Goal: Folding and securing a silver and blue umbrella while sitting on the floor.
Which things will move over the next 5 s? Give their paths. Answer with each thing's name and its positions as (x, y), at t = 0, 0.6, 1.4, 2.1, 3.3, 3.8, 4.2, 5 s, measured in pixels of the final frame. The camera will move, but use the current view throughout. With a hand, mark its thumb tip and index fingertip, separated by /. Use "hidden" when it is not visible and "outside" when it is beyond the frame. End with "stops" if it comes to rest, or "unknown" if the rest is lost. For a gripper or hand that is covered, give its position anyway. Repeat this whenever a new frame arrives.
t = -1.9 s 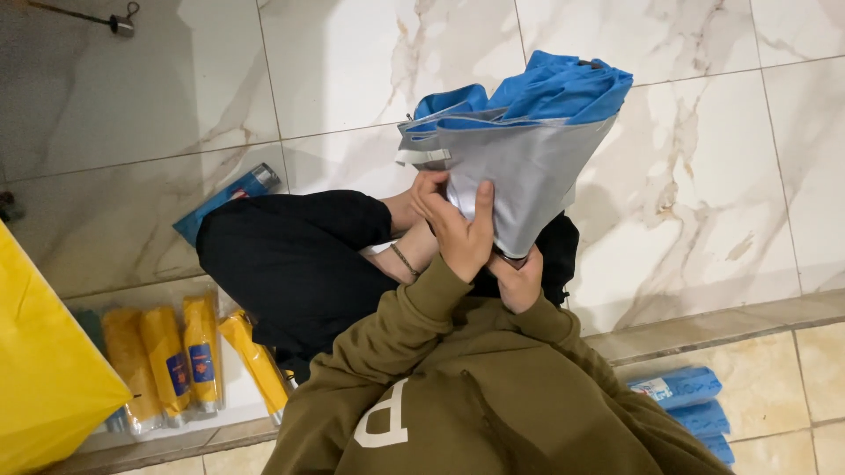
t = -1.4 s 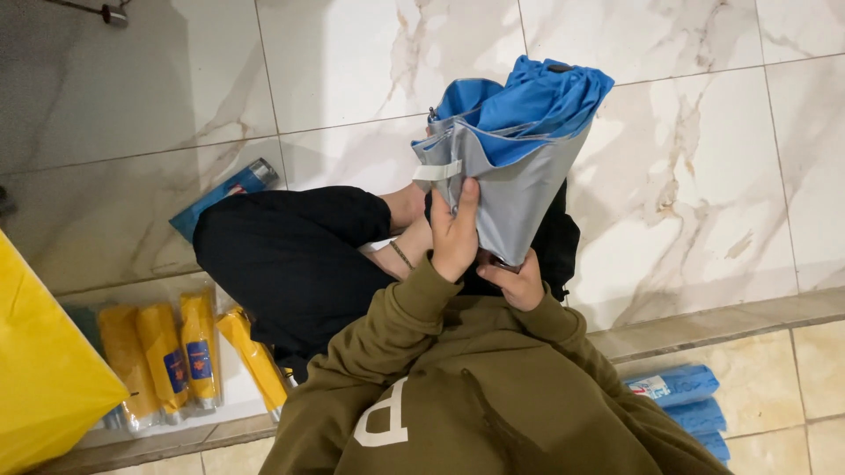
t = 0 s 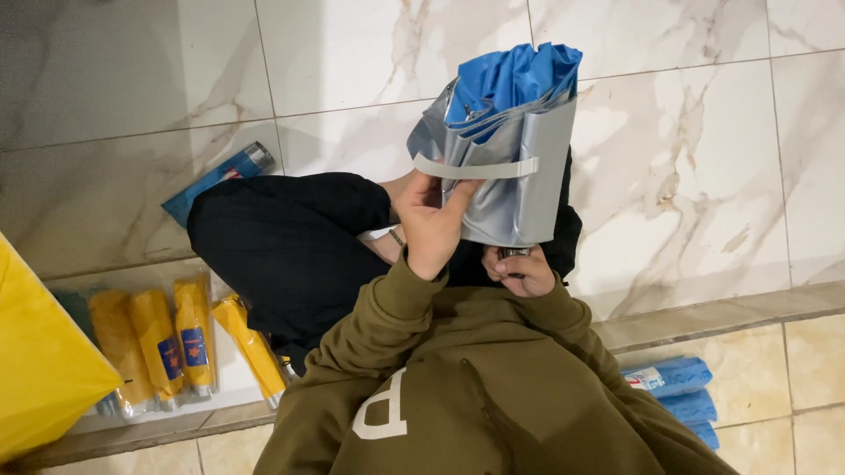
silver and blue umbrella: (508, 148) (512, 148) (503, 141) (488, 142) (479, 166) (473, 153) (473, 156) (483, 161)
left hand: (480, 176)/(463, 159) (469, 162)/(461, 150) (501, 175)/(468, 145) (431, 155)/(397, 135) (518, 175)/(459, 136) (502, 162)/(434, 125) (508, 171)/(465, 140) (515, 189)/(451, 125)
right hand: (496, 266)/(497, 260) (501, 268)/(498, 256) (473, 228)/(477, 234) (476, 244)/(485, 241) (459, 268)/(475, 268) (471, 245)/(484, 245) (476, 255)/(487, 259) (472, 259)/(485, 274)

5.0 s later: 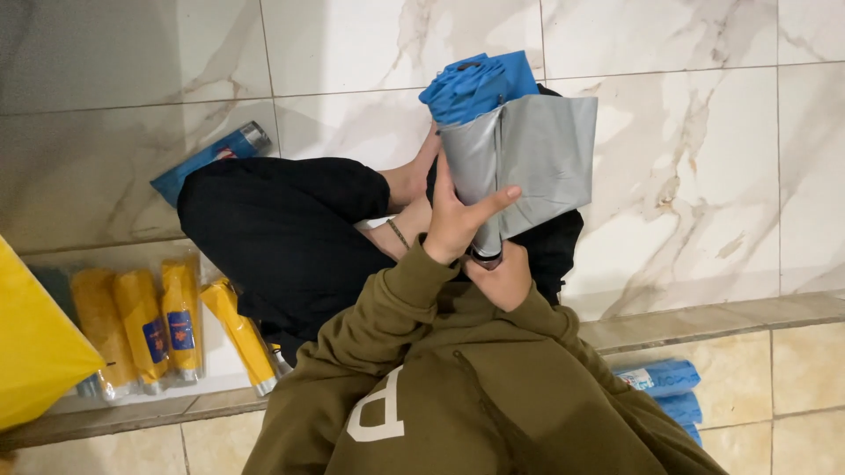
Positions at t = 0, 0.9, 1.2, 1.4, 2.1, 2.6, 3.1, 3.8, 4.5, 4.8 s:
silver and blue umbrella: (491, 156) (531, 143) (530, 147) (526, 146) (509, 148) (503, 146) (509, 159) (512, 167) (504, 174) (500, 174)
left hand: (525, 186)/(462, 116) (521, 235)/(489, 165) (511, 246)/(499, 169) (513, 247)/(499, 172) (515, 206)/(517, 172) (563, 204)/(496, 130) (541, 217)/(467, 127) (534, 221)/(473, 126) (505, 197)/(472, 132) (498, 186)/(474, 132)
right hand: (473, 255)/(485, 271) (492, 270)/(500, 266) (494, 286)/(498, 281) (501, 284)/(502, 284) (488, 270)/(490, 255) (485, 276)/(487, 231) (480, 293)/(484, 287) (474, 299)/(481, 298) (471, 302)/(475, 302) (471, 312)/(467, 304)

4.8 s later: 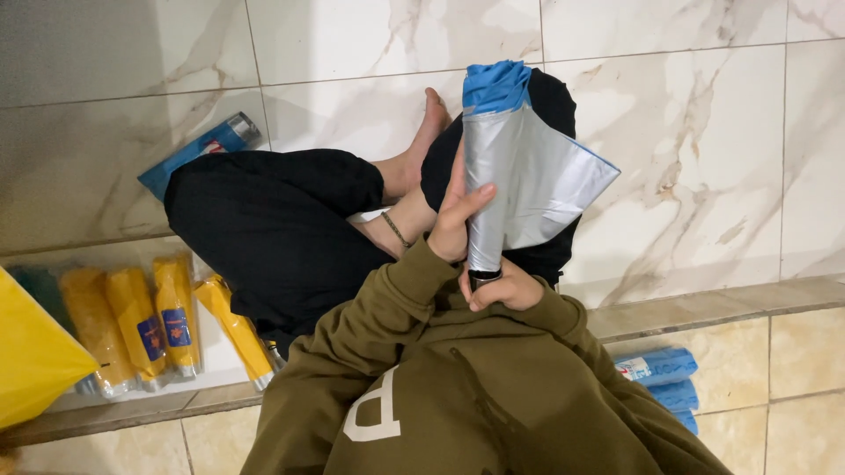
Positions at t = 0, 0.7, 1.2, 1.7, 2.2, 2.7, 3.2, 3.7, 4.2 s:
silver and blue umbrella: (496, 165) (483, 160) (457, 147) (462, 155) (462, 162) (459, 168) (458, 171) (461, 178) (430, 161)
left hand: (494, 179)/(468, 120) (492, 168)/(450, 107) (471, 171)/(402, 124) (461, 190)/(397, 129) (433, 158)/(426, 110) (414, 130)/(443, 113) (411, 132)/(449, 127) (394, 139)/(427, 127) (373, 141)/(401, 124)
right hand: (468, 306)/(463, 299) (468, 296)/(459, 294) (464, 252)/(483, 248) (458, 274)/(467, 275) (451, 287)/(453, 282) (451, 303)/(447, 292) (453, 311)/(448, 298) (474, 312)/(457, 304) (468, 250)/(483, 250)

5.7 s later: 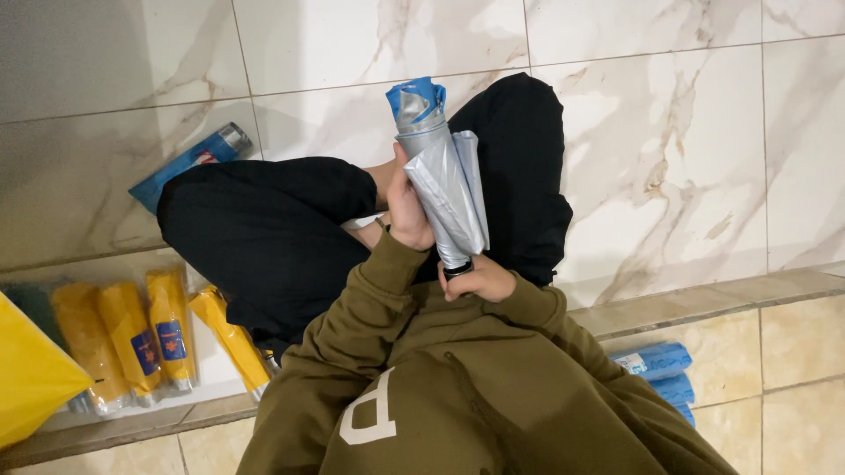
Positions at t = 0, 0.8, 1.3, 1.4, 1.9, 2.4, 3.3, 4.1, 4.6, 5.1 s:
silver and blue umbrella: (440, 174) (427, 166) (433, 163) (433, 163) (435, 168) (436, 174) (433, 171) (428, 174) stops
left hand: (397, 135)/(441, 136) (378, 143)/(405, 127) (387, 144)/(417, 124) (387, 145)/(420, 127) (397, 145)/(432, 129) (394, 155)/(415, 134) (384, 138)/(412, 124) (394, 150)/(420, 127) (368, 161)/(440, 146) (382, 167)/(446, 154)
right hand: (441, 292)/(448, 293) (459, 236)/(483, 236) (453, 241)/(475, 231) (449, 245)/(471, 230) (440, 276)/(451, 279) (440, 286)/(454, 302) (478, 240)/(480, 224) (480, 227)/(485, 228) (478, 230)/(474, 230) (483, 220)/(480, 216)

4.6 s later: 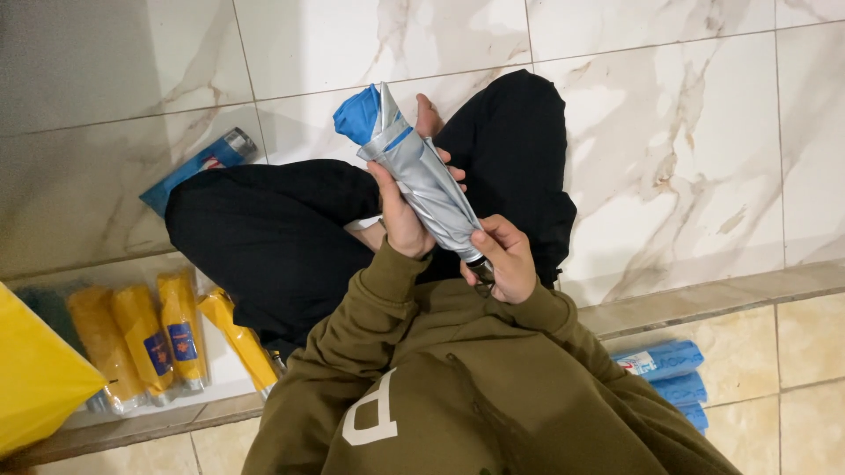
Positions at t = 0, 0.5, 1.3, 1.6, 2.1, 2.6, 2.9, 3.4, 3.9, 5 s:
silver and blue umbrella: (420, 179) (423, 182) (426, 171) (427, 170) (417, 172) (433, 170) (432, 183) (430, 177) (429, 189) (436, 199)
left hand: (365, 165)/(436, 147) (378, 171)/(442, 156) (390, 158)/(440, 142) (391, 158)/(446, 138) (401, 171)/(444, 179) (401, 145)/(462, 158) (410, 177)/(457, 182) (438, 181)/(453, 168) (420, 193)/(454, 175) (447, 208)/(474, 190)
right hand: (477, 231)/(473, 231) (482, 221)/(479, 217) (427, 276)/(461, 209) (439, 298)/(449, 264) (446, 250)/(478, 208) (448, 275)/(457, 271) (474, 304)/(441, 276) (441, 254)/(481, 208) (440, 286)/(453, 255) (460, 259)/(454, 260)

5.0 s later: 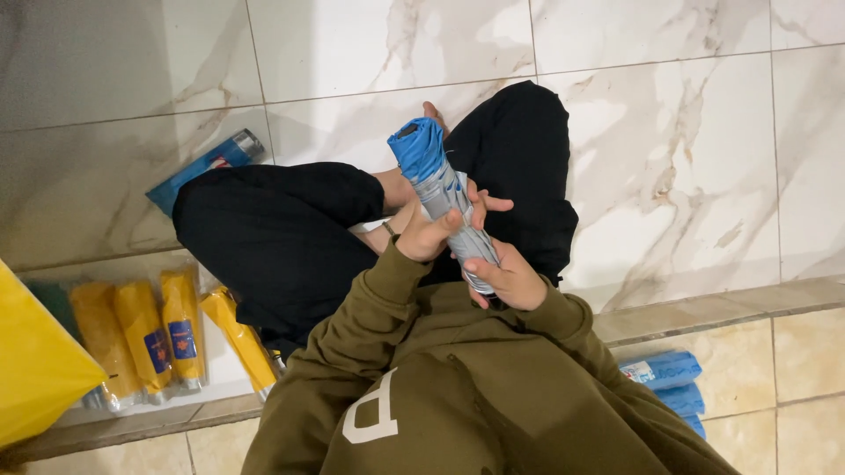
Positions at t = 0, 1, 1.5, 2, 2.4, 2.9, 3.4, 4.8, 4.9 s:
silver and blue umbrella: (445, 202) (470, 188) (465, 190) (449, 211) (435, 253) (442, 257) (446, 242) (438, 230) (433, 227)
left hand: (457, 209)/(483, 194) (427, 185)/(422, 173) (428, 193)/(429, 208) (434, 196)/(441, 205) (429, 232)/(441, 224) (443, 243)/(447, 233) (445, 234)/(457, 231) (434, 240)/(451, 231) (432, 237)/(450, 228)
right hand: (466, 262)/(459, 263) (470, 232)/(473, 247) (469, 235)/(471, 252) (466, 263)/(472, 290) (473, 308)/(476, 328) (472, 317)/(491, 332) (472, 302)/(489, 321) (445, 284)/(461, 305) (445, 303)/(466, 298)

